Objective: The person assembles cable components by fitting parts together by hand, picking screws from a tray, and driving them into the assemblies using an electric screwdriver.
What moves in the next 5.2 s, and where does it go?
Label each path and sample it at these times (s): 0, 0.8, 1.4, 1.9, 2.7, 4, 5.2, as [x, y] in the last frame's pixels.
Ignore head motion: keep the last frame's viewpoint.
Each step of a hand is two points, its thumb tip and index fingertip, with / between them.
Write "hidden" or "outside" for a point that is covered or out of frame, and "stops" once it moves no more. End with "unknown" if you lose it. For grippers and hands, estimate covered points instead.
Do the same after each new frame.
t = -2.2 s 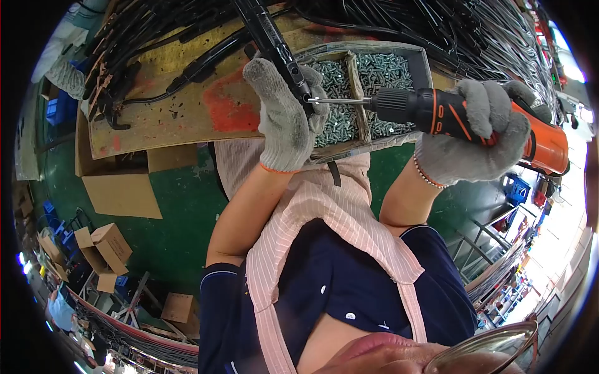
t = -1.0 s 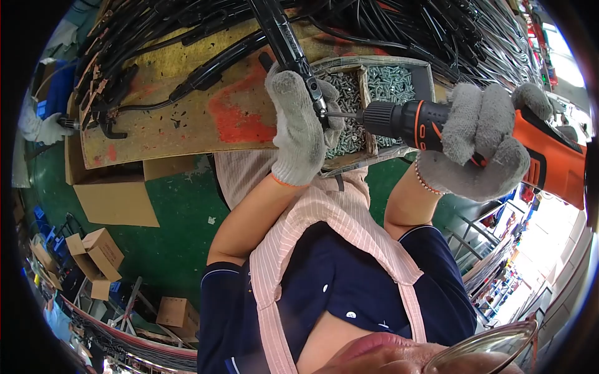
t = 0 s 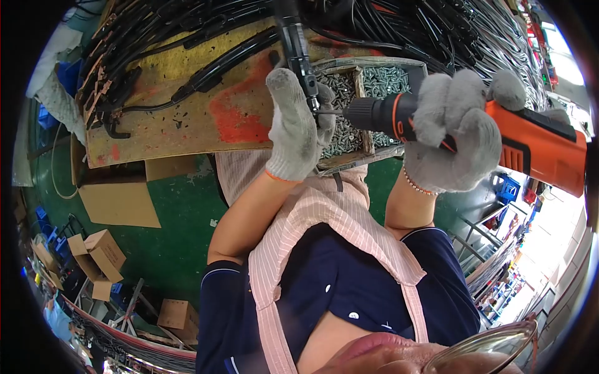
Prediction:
orange and black electric screwdriver: [473, 131] [502, 161] [497, 164] [492, 157] [499, 156] [493, 133] [543, 185]
black electrode holder with cable: [298, 54] [294, 50] [301, 47] [298, 48] [297, 48] [287, 44] [270, 53]
left hand: [268, 69]/[317, 82] [328, 93]/[315, 66] [330, 92]/[314, 64] [329, 92]/[311, 64] [344, 93]/[319, 68] [333, 94]/[294, 68] [318, 86]/[299, 71]
right hand: [476, 123]/[506, 80] [507, 151]/[519, 144] [496, 150]/[507, 146] [489, 141]/[503, 138] [509, 146]/[516, 141] [508, 114]/[525, 87] [524, 152]/[545, 125]

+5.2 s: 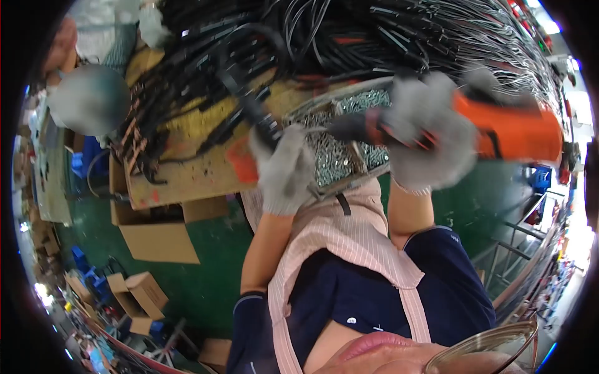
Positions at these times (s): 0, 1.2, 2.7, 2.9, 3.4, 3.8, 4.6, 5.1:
orange and black electric screwdriver: [449, 129] [381, 90] [371, 87] stops
black electrode holder with cable: [223, 131] [223, 131] [182, 185] [169, 215] [187, 217] [188, 166] [271, 133] [257, 112]
left hand: [292, 126]/[277, 118] [357, 62]/[357, 38] [142, 244]/[130, 238] [150, 250]/[137, 244] [160, 224]/[159, 201] [140, 206]/[204, 182] [229, 136]/[208, 101] [285, 127]/[243, 93]
right hand: [446, 113]/[468, 75] [375, 97]/[393, 56] [204, 172]/[185, 156] [185, 206]/[170, 183] [190, 197]/[186, 187] [195, 151]/[177, 103] outside/[277, 13] [221, 56]/[261, 8]

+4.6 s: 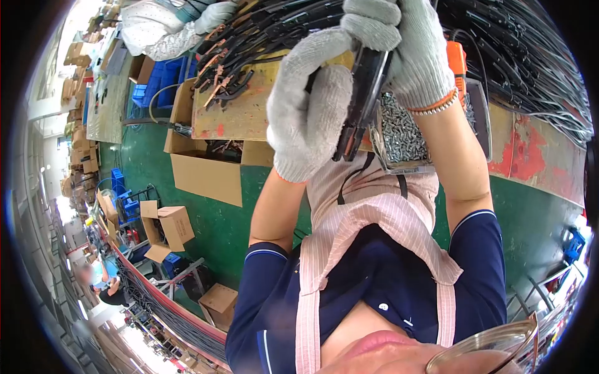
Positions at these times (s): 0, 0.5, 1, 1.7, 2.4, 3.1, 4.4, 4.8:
orange and black electric screwdriver: [457, 79] [457, 79] [453, 107] [493, 131] [484, 148] [480, 140] [477, 105] [476, 107]
black electrode holder with cable: [365, 89] [359, 71] [335, 82] [352, 83] [357, 87] [360, 87] [351, 78] [352, 78]
left hand: [334, 72]/[326, 33] [375, 90]/[342, 49] [365, 96]/[364, 98] [380, 86]/[371, 73] [386, 92]/[381, 87] [390, 90]/[374, 84] [338, 87]/[374, 97] [336, 88]/[383, 100]
right hand: outside outside [452, 100]/[471, 83] [522, 121]/[524, 92] [502, 139]/[503, 142] [492, 126]/[487, 131] [514, 89]/[512, 78] [510, 94]/[514, 77]

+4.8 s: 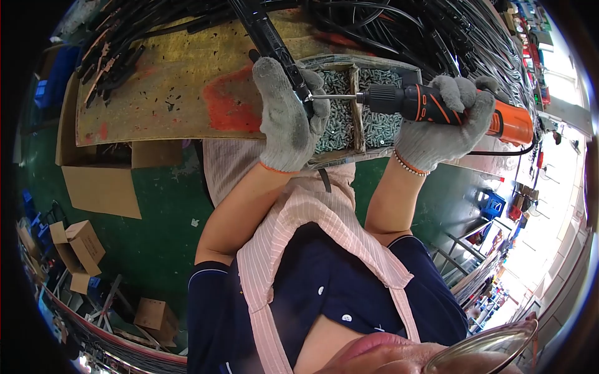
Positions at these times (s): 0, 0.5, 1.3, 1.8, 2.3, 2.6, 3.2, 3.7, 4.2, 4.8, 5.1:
orange and black electric screwdriver: [447, 108] [470, 119] [471, 95] [483, 150] [473, 147] [472, 149] [473, 149] [480, 155] [478, 141] [448, 76] [450, 76]
black electrode holder with cable: [273, 51] [275, 49] [280, 45] [283, 34] [288, 35] [291, 37] [276, 37] [278, 38] [273, 42] [268, 35] [268, 36]
left hand: [252, 64]/[312, 81] [262, 62]/[306, 72] [267, 59]/[309, 80] [314, 68]/[305, 51] [318, 68]/[311, 51] [318, 70]/[314, 52] [310, 72]/[288, 46] [319, 72]/[289, 46] [330, 74]/[301, 48] [325, 73]/[291, 53] [325, 73]/[290, 54]
right hand: [488, 102]/[492, 84] [483, 107]/[509, 81] [448, 72]/[456, 52] [490, 139]/[492, 133] [477, 135]/[476, 133] [476, 137]/[475, 135] [469, 133]/[486, 125] [496, 146]/[497, 141] [512, 137]/[510, 132] [479, 57]/[478, 54] [477, 55]/[484, 49]

